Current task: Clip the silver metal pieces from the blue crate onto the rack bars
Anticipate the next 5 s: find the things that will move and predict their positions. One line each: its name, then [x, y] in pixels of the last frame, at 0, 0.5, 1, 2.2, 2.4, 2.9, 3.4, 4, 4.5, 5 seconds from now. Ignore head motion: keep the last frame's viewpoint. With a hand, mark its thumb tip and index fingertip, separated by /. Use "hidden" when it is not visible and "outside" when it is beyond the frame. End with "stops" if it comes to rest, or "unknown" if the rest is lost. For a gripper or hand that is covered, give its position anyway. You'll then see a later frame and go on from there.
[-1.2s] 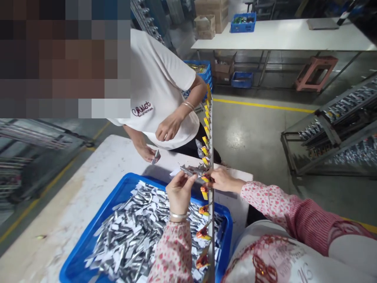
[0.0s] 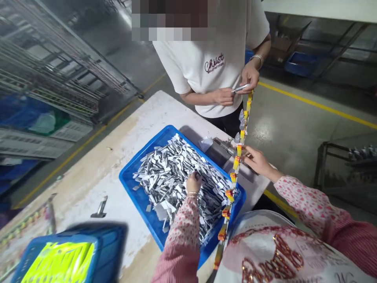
silver metal piece: hidden [191, 162] [223, 175] [221, 151] [223, 156] [227, 155] [232, 151] hidden hidden hidden
silver metal piece: hidden hidden hidden hidden hidden hidden hidden hidden [215, 183] [230, 182]
left hand: [201, 177]/[199, 172] [193, 158]/[193, 160] [213, 181]/[215, 179] [225, 155]/[223, 151] [227, 158]/[227, 154] [232, 160]/[233, 157] [196, 169]/[196, 165] [196, 154]/[196, 156] [204, 182]/[205, 184] [224, 193]/[227, 183]
right hand: [242, 156]/[239, 149] [254, 157]/[250, 157] [233, 179]/[228, 176] [226, 169]/[230, 164] [227, 167]/[230, 164] [228, 169]/[231, 165] [239, 168]/[236, 160] [247, 168]/[244, 167] [224, 196]/[219, 184] [240, 190]/[236, 185]

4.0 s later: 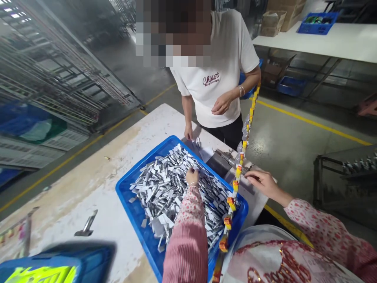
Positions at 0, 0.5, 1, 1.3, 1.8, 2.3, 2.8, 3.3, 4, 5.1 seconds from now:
silver metal piece: hidden [220, 191] [235, 191] [222, 187] [219, 175] [224, 178] [234, 179] [234, 176] hidden hidden
silver metal piece: hidden hidden hidden hidden hidden hidden hidden hidden [225, 211] [213, 189]
left hand: [198, 165]/[197, 167] [212, 189]/[213, 191] [230, 201]/[233, 191] [227, 193]/[228, 188] [227, 181]/[223, 177] [232, 183]/[230, 179] [237, 186]/[239, 180] [205, 170]/[203, 168] [213, 213]/[214, 213] [220, 195]/[217, 191]
right hand: [249, 178]/[246, 177] [231, 203]/[225, 192] [246, 197]/[241, 193] [240, 191]/[240, 184] [228, 188]/[229, 182] [229, 189]/[230, 184] [233, 190]/[234, 187] [233, 190]/[235, 186] [234, 224]/[227, 206] [226, 208]/[229, 195]

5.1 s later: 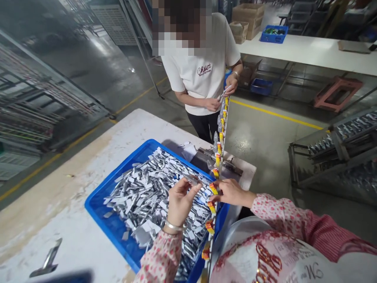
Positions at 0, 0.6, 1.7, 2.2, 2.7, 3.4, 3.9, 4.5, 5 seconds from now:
silver metal piece: [194, 182] [208, 187] [218, 186] hidden hidden hidden hidden hidden hidden
silver metal piece: hidden hidden hidden hidden [224, 213] [219, 238] [191, 194] [191, 192] [207, 200]
left hand: [200, 185]/[198, 183] [212, 190]/[212, 187] [207, 199]/[209, 195] unknown
right hand: [210, 199]/[212, 187] [211, 197]/[214, 191] [220, 196]/[218, 188] unknown

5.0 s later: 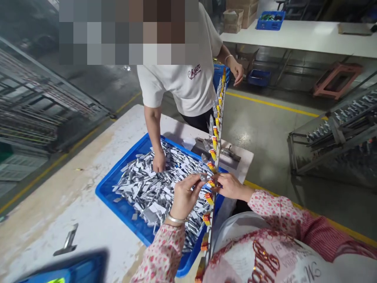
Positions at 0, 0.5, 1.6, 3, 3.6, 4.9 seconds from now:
silver metal piece: hidden hidden hidden [185, 188] [199, 190] [207, 186]
left hand: [207, 181]/[209, 178] [203, 186]/[205, 181] [206, 178]/[204, 177] [192, 195]/[189, 189] [199, 195]/[199, 190] [194, 193]/[194, 192]
right hand: [211, 188]/[209, 180] [218, 189]/[214, 180] [225, 186]/[220, 179] [205, 204]/[206, 190] [203, 203]/[204, 192] [220, 197]/[217, 189]

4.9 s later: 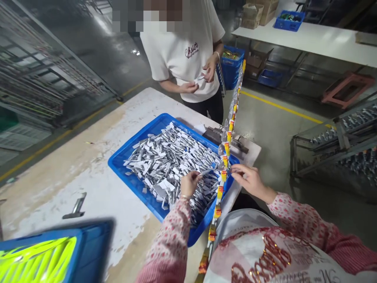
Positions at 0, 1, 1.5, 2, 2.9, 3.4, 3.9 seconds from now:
silver metal piece: [205, 172] [216, 190] [198, 180] [211, 185] [223, 182] hidden hidden
silver metal piece: hidden hidden hidden hidden hidden [212, 227] [227, 247]
left hand: [201, 176]/[200, 175] [210, 193]/[214, 185] [207, 187]/[206, 183] [213, 190]/[216, 185] [209, 191]/[209, 190] [194, 241]/[192, 246] [237, 280]/[217, 255]
right hand: [232, 176]/[230, 170] [216, 196]/[212, 191] [210, 199]/[213, 188] [212, 196]/[213, 189] [220, 200]/[219, 190] [233, 249]/[221, 219] [241, 260]/[230, 245]

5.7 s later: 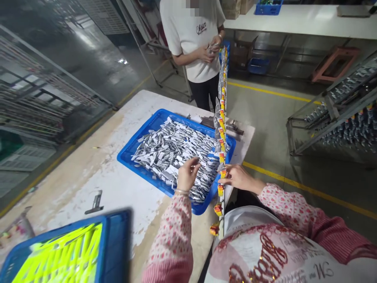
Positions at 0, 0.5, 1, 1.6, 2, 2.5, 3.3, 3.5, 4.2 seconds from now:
silver metal piece: hidden hidden [179, 170] [200, 211] [199, 219] [205, 256] [183, 184] [192, 183] [204, 184]
left hand: [200, 167]/[201, 161] [206, 177]/[204, 176] [180, 171]/[181, 170] [184, 219]/[183, 216] [195, 231]/[187, 224] [199, 281]/[195, 269] [193, 193]/[190, 187] [201, 188]/[196, 181] [205, 188]/[206, 183]
right hand: [217, 182]/[220, 176] [229, 178]/[226, 170] [241, 176]/[235, 173] [203, 217]/[199, 209] [209, 219]/[203, 211] [210, 242]/[205, 231] [220, 193]/[220, 184] [214, 196]/[216, 181] [207, 193]/[209, 186]

